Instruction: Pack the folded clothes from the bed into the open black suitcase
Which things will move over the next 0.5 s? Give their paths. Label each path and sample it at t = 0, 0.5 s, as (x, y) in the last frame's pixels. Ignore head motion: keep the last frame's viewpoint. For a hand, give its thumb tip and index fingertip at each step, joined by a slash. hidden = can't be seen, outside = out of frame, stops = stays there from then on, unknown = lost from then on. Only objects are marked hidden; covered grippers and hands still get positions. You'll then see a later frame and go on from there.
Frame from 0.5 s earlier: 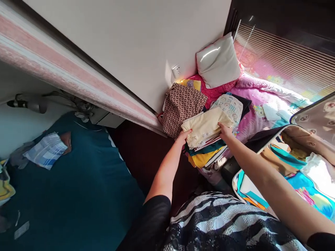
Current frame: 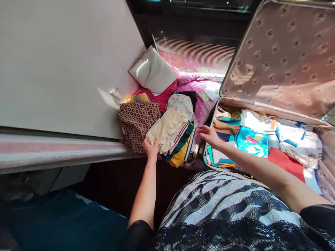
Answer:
right hand: (197, 134)/(197, 128) (254, 153)/(254, 150)

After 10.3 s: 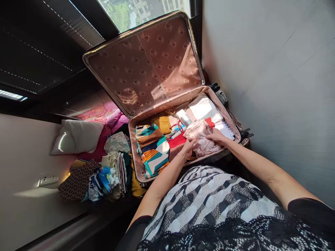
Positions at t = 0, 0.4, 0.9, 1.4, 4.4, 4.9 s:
pink floral and red clothes bundle: (202, 137) (201, 132) (189, 136) (151, 153) (91, 184) (91, 184)
teal, orange and white geometric garment: (153, 149) (153, 149) (153, 149) (153, 149) (152, 150) (152, 161)
left hand: (199, 139)/(195, 135) (191, 131)/(196, 133) (170, 135)/(179, 135) unknown

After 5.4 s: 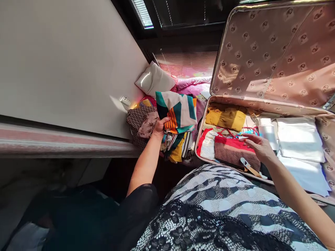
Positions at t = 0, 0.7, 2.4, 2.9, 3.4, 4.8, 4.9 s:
teal, orange and white geometric garment: (204, 143) (186, 140) stops
red and brown knit sweater: (236, 151) (236, 151) (242, 152) (245, 152) (245, 153) (227, 147) (215, 145)
right hand: (242, 138)/(241, 136) (236, 146)/(236, 143) (245, 157)/(248, 153) (244, 158)/(247, 154) (252, 159)/(252, 154) (243, 147)/(240, 139) (231, 143)/(226, 135)

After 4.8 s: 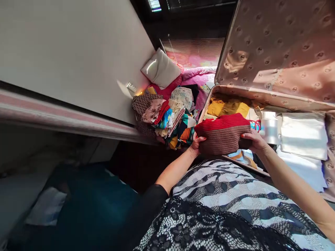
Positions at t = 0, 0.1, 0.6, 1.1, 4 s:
red and brown knit sweater: (223, 135) (210, 131) (176, 123) (179, 119) (209, 126)
white folded clothes stack: (303, 148) (303, 148) (303, 148) (303, 148) (298, 121)
left hand: (205, 134)/(208, 131) (196, 136)/(199, 133) (182, 134)/(182, 138) (181, 132)/(178, 126) (283, 124)/(282, 122)
right hand: (240, 136)/(237, 129) (227, 131)/(224, 124) (186, 117)/(185, 111) (203, 122)/(201, 113) outside

